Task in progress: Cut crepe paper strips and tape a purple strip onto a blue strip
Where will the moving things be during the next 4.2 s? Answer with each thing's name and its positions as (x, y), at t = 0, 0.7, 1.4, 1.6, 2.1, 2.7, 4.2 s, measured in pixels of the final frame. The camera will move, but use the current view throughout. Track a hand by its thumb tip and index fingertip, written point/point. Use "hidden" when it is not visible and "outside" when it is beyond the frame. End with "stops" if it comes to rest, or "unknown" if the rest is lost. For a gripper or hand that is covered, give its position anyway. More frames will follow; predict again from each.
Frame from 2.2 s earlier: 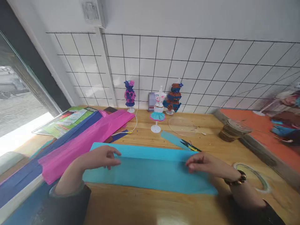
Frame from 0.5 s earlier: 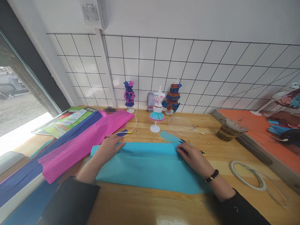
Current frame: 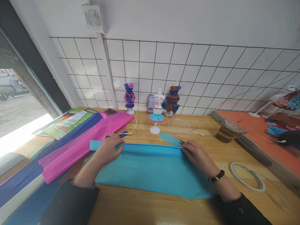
light blue crepe paper sheet: (151, 167) (148, 154) (154, 154) (155, 154) (153, 150) (154, 150) (154, 156)
left hand: (123, 145)/(126, 144) (130, 145)/(132, 138) (137, 158)/(138, 143) (143, 162)/(145, 150) (138, 158)/(144, 153) (129, 149)/(130, 147) (144, 172)/(146, 159)
right hand: (183, 150)/(180, 148) (186, 143)/(182, 141) (157, 183)/(153, 172) (160, 177)/(154, 174) (172, 161)/(166, 156) (174, 156)/(171, 159) (187, 168)/(188, 174)

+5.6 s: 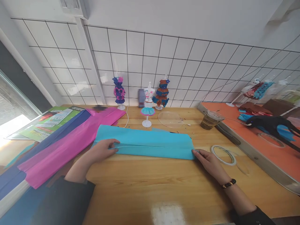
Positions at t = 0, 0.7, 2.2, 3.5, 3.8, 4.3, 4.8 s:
left hand: (118, 149)/(120, 143) (105, 141)/(102, 145) (107, 141)/(105, 144) stops

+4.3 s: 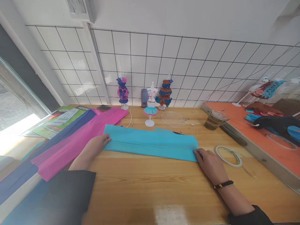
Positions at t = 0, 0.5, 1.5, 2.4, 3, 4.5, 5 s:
left hand: (111, 139)/(109, 141) (111, 138)/(109, 141) (111, 139)/(106, 142) (111, 138)/(106, 142) (122, 138)/(121, 133) (156, 167)/(158, 153) (128, 156)/(124, 144)
right hand: (196, 153)/(198, 156) (196, 152)/(199, 156) (196, 152)/(198, 154) (196, 152)/(198, 154) (195, 152)/(198, 154) (183, 169)/(189, 155) (183, 170)/(189, 156)

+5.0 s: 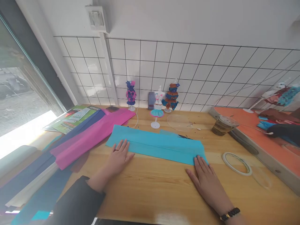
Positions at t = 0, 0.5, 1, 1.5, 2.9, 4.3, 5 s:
light blue crepe paper sheet: (157, 145) (157, 145) (153, 144) (153, 144) (155, 144) (154, 146) (140, 135)
left hand: (134, 154)/(130, 143) (122, 148)/(112, 140) (146, 165)/(148, 151) (146, 165)/(147, 151) (145, 163)/(148, 153) (133, 133)/(133, 127) (137, 137)/(141, 131)
right hand: (188, 173)/(194, 160) (188, 173)/(194, 160) (177, 177)/(177, 159) (193, 177)/(194, 162) (189, 177)/(191, 163) (177, 147)/(177, 143) (163, 138)/(163, 139)

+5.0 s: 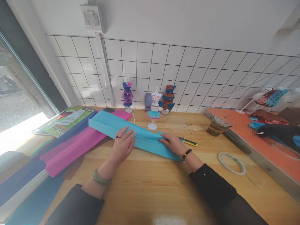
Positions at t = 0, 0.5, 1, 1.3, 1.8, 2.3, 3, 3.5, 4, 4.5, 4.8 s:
light blue crepe paper sheet: (137, 137) (131, 142) (131, 142) (131, 142) (131, 141) stops
black and yellow thread snips: (187, 141) (179, 137) (188, 136) (188, 144) (191, 154) (189, 157) (188, 158) stops
left hand: (134, 140)/(137, 134) (140, 147)/(142, 142) (148, 149)/(150, 144) (161, 150)/(160, 146) (159, 147)/(159, 149) stops
right hand: (160, 140)/(160, 141) (177, 134)/(173, 132) (192, 141)/(186, 137) (189, 145)/(185, 147) (190, 157)/(193, 161) (186, 162)/(187, 162) (183, 162)/(188, 161) (183, 161)/(187, 161) stops

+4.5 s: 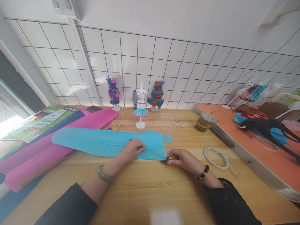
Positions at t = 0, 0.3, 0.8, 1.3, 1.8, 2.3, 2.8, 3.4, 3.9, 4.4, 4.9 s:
black and yellow thread snips: (169, 159) (169, 160) (168, 160) (166, 160) (167, 159) (165, 159) (165, 160) (163, 159) stops
right hand: (168, 163)/(171, 161) (168, 162)/(171, 161) (167, 163)/(172, 163) (165, 162)/(168, 161) (166, 161)/(169, 162) (164, 161)/(167, 161) (164, 161)/(170, 163) (161, 161)/(170, 162) stops

